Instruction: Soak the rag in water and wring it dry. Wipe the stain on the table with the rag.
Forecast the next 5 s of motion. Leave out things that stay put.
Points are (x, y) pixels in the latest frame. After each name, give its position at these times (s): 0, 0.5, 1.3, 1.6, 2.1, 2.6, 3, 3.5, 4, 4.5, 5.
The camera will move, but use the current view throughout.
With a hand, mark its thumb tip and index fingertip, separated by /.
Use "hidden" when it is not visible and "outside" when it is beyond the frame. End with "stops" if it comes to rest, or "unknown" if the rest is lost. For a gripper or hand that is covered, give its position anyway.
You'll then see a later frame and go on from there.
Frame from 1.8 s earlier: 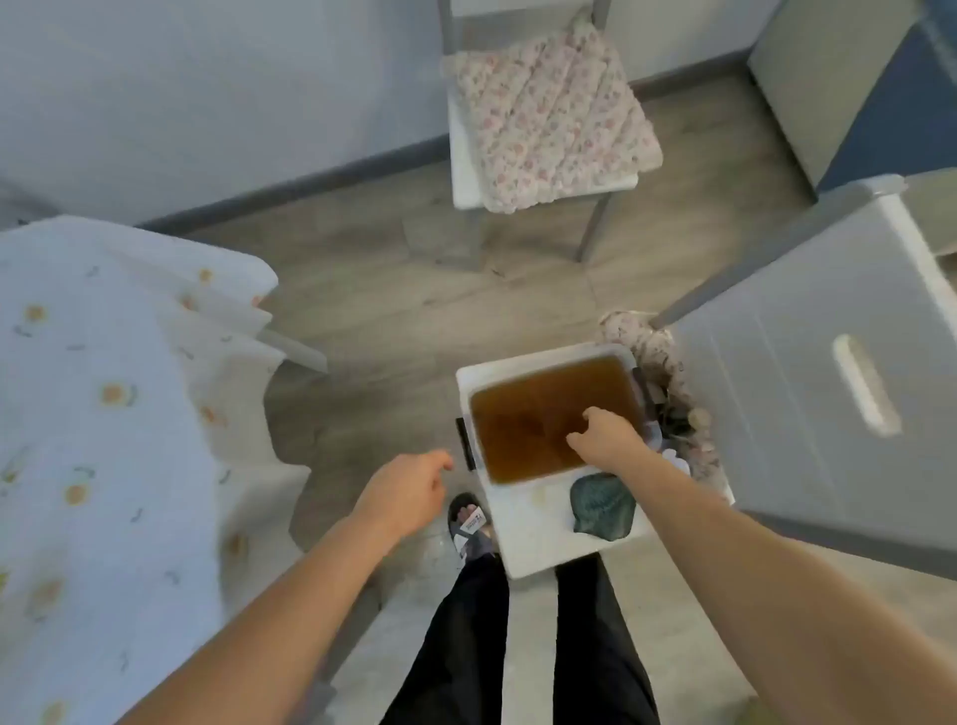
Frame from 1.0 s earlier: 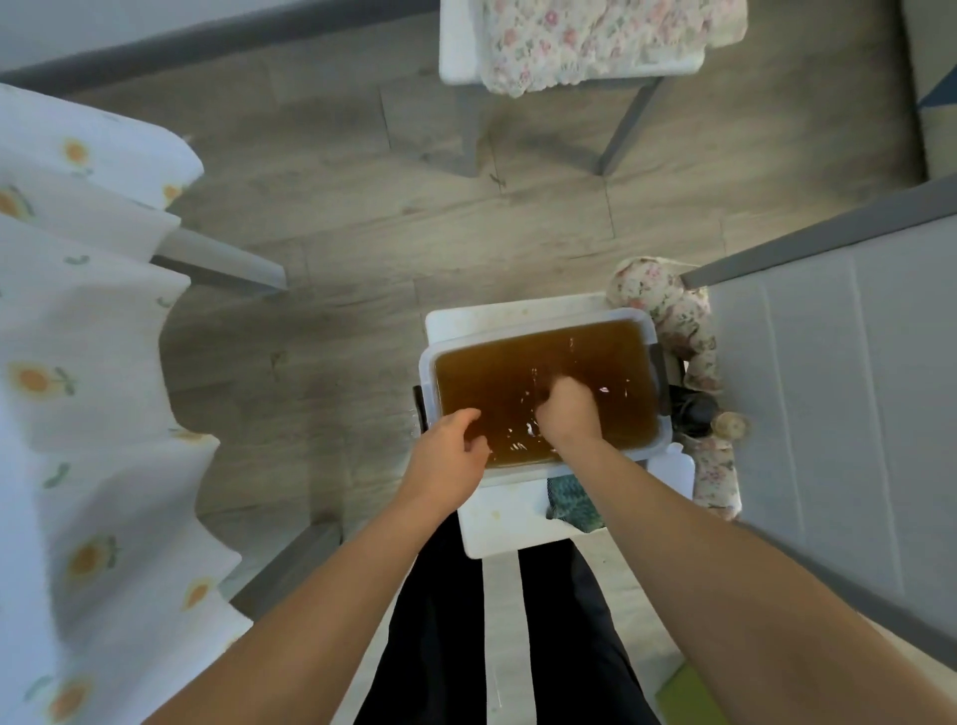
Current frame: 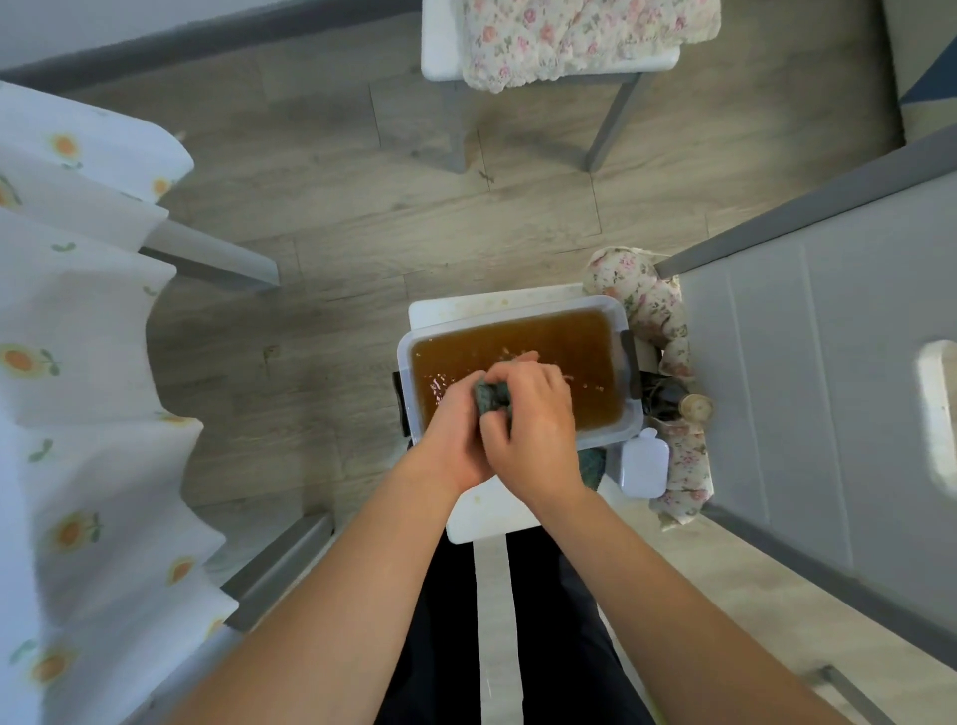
dark green rag with hanging loop: (492, 398) (507, 408) (508, 357) (516, 400) (535, 401) (532, 387) (550, 397) (431, 486) outside outside outside
left hand: (503, 374)/(535, 364) (527, 367)/(537, 378) (520, 334)/(541, 366) (532, 369)/(516, 372) (549, 374)/(548, 390) (537, 343)/(531, 383) (560, 447)/(526, 365) (417, 542)/(398, 473) outside outside outside
right hand: (497, 414)/(488, 386) (556, 372)/(537, 357) (541, 362)/(516, 363) (537, 374)/(538, 366) (547, 359)/(527, 353) (561, 360)/(525, 368) (540, 350)/(539, 379) (405, 440)/(390, 461) outside outside outside

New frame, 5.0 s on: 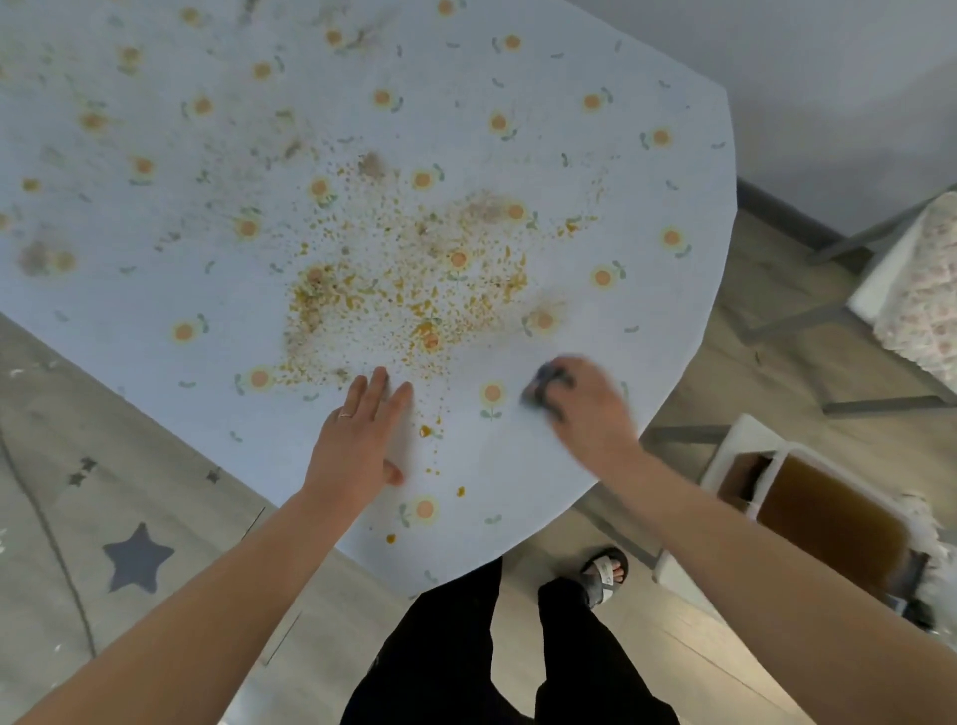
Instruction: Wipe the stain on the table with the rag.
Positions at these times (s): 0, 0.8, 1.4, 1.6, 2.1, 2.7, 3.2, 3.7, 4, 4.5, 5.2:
dark green rag with hanging loop: (546, 389) (513, 418) (424, 406) (351, 530) (353, 517) (365, 459) (352, 407) (358, 493) (398, 362) (514, 341) (467, 394)
left hand: (401, 472)/(403, 376) (404, 475)/(396, 382) (309, 470)/(311, 379) (309, 476)/(309, 380) (302, 470)/(307, 372) (307, 479)/(307, 365) (313, 477)/(306, 362) (308, 474)/(304, 362) (314, 474)/(302, 361) (313, 473)/(306, 356) (326, 490)/(317, 355)
right hand: (550, 402)/(537, 396) (497, 437)/(506, 400) (425, 441)/(412, 416) (365, 563)/(353, 561) (354, 551)/(344, 545) (348, 491)/(355, 492) (352, 407)/(361, 413) (346, 518)/(351, 512) (382, 361)/(389, 353) (500, 340)/(505, 335) (456, 420)/(460, 422)

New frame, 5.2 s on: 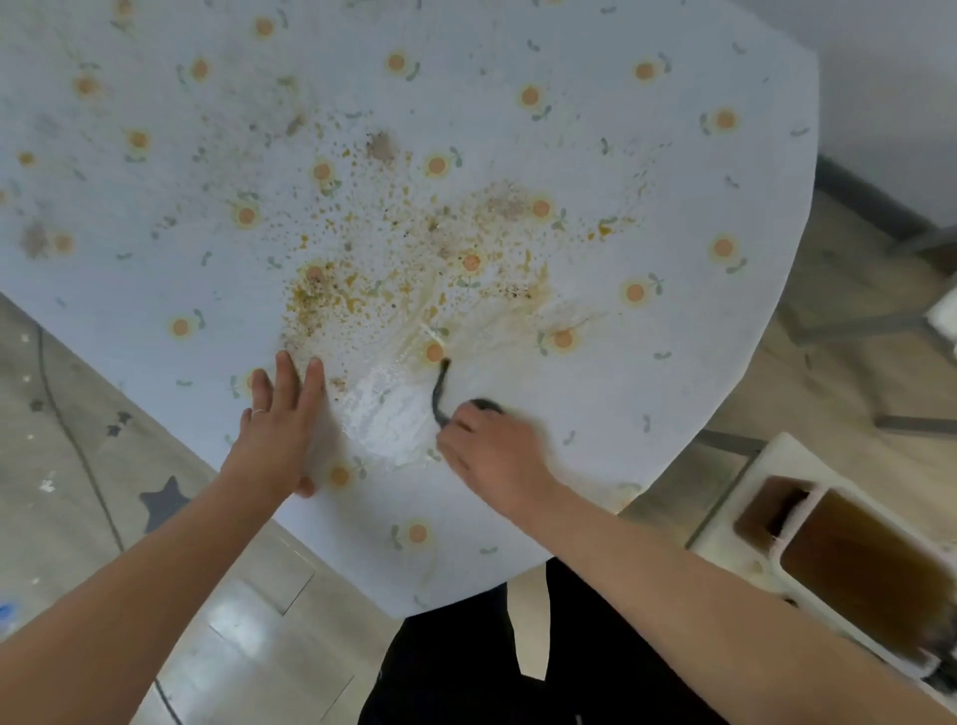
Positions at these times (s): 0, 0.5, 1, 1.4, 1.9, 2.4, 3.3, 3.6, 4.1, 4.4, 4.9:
dark green rag with hanging loop: (471, 414) (492, 388) (502, 384) (684, 327) (739, 237) (701, 290) (561, 309) (699, 117) (702, 165) (594, 171) (683, 42)
left hand: (319, 503)/(313, 361) (372, 401)/(368, 291) (443, 345)/(465, 227) (438, 337)/(475, 215) (443, 345)/(480, 213) (443, 334)/(477, 205) (447, 347)/(481, 208) (449, 346)/(477, 205) (451, 337)/(476, 202) (452, 337)/(474, 200) (442, 338)/(472, 197)
right hand: (456, 442)/(461, 444) (479, 415)/(489, 419) (487, 408)/(491, 412) (674, 313)/(675, 320) (732, 224)/(733, 237) (692, 285)/(691, 286) (543, 334)/(552, 338) (692, 106)/(702, 119) (701, 150)/(709, 156) (599, 153)/(611, 167) (676, 32)/(701, 35)

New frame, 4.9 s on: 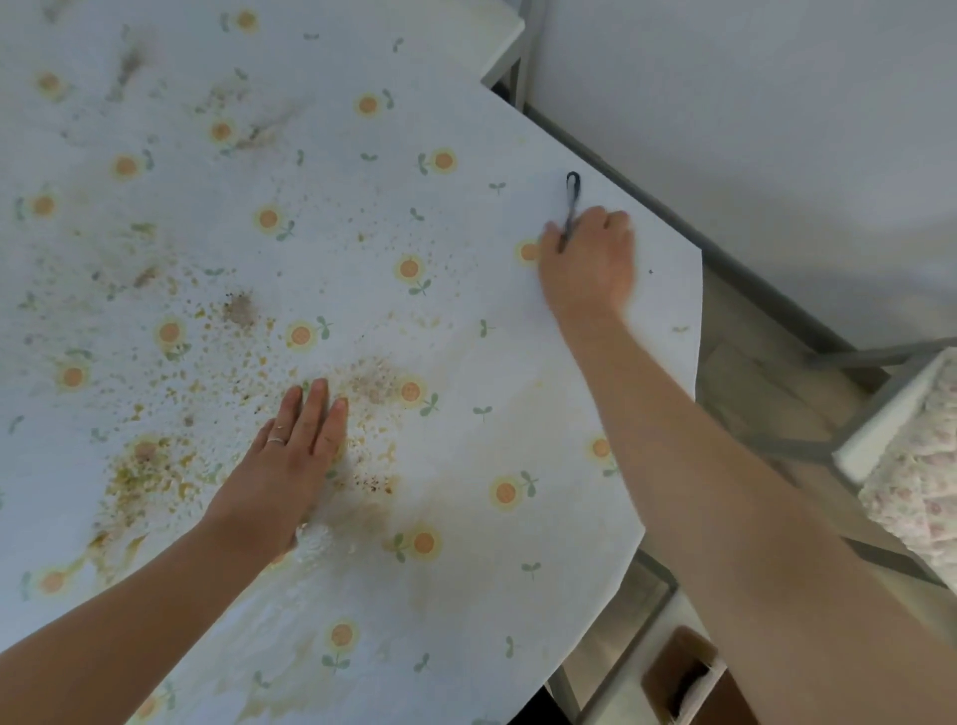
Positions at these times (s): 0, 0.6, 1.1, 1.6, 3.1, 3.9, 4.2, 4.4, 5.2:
dark green rag with hanging loop: (567, 233) (434, 246) (460, 205) (448, 282) (420, 527) (395, 438) (248, 557) (415, 388) (260, 439)
left hand: (288, 538)/(324, 392) (282, 503)/(322, 393) (275, 494)/(323, 392) (280, 515)/(322, 392) (300, 543)/(327, 399) (169, 487)/(228, 387) (172, 471)/(232, 385) (176, 463)/(233, 382) (183, 452)/(236, 376)
right hand: (558, 227)/(587, 226) (424, 249)/(445, 242) (447, 193)/(476, 195) (442, 280)/(458, 276) (411, 531)/(413, 504) (383, 437)/(399, 428) (204, 595)/(222, 576) (403, 380)/(423, 375) (232, 461)/(248, 462)

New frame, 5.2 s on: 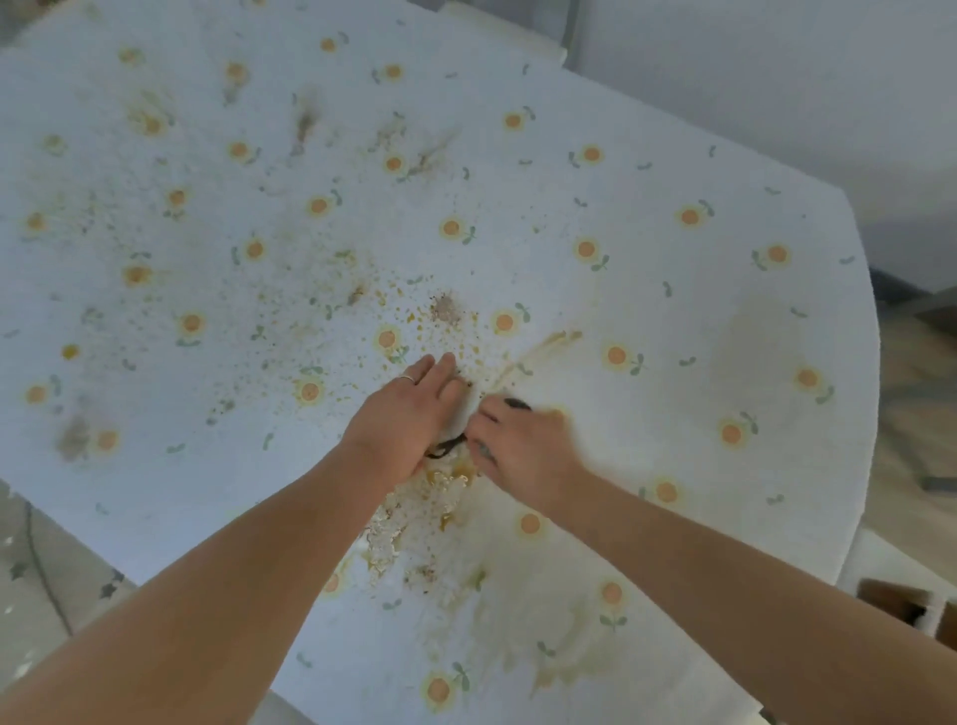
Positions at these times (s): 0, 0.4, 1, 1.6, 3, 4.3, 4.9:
dark green rag with hanging loop: (493, 417) (488, 460) (482, 476) (500, 403) (560, 359) (598, 350) (541, 270)
left hand: (420, 443)/(464, 363) (412, 439)/(460, 363) (401, 440)/(460, 357) (400, 442)/(461, 354) (401, 456)/(467, 351) (451, 374)/(517, 277) (457, 375)/(517, 276)
right hand: (475, 441)/(484, 442) (465, 483)/(474, 486) (460, 501)/(465, 497) (501, 396)/(513, 399) (547, 351)/(559, 352) (586, 335)/(596, 339) (532, 297)/(533, 287)

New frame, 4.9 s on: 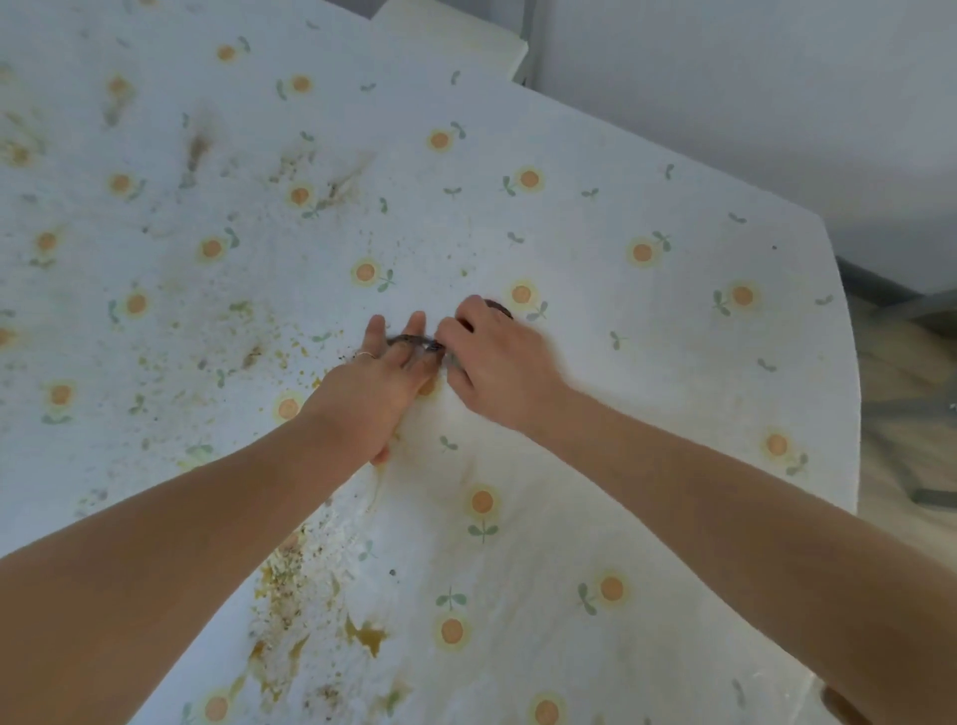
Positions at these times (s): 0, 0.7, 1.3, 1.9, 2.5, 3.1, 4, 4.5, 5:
dark green rag with hanging loop: (467, 324) (537, 200) (596, 141) (497, 146) (448, 219) (368, 393) (271, 454) (282, 432) (270, 443)
left hand: (373, 448)/(439, 330) (368, 427)/(446, 326) (374, 436)/(447, 324) (369, 431)/(443, 325) (376, 424)/(443, 325) (200, 530)/(247, 413) (170, 565)/(201, 451) (168, 560)/(209, 452) (170, 562)/(213, 453)
right hand: (455, 357)/(458, 343) (537, 186)/(552, 183) (600, 137)/(616, 141) (494, 120)/(509, 120) (448, 200)/(447, 224) (350, 395)/(363, 357) (255, 438)/(272, 438) (274, 416)/(289, 423) (244, 443)/(275, 429)

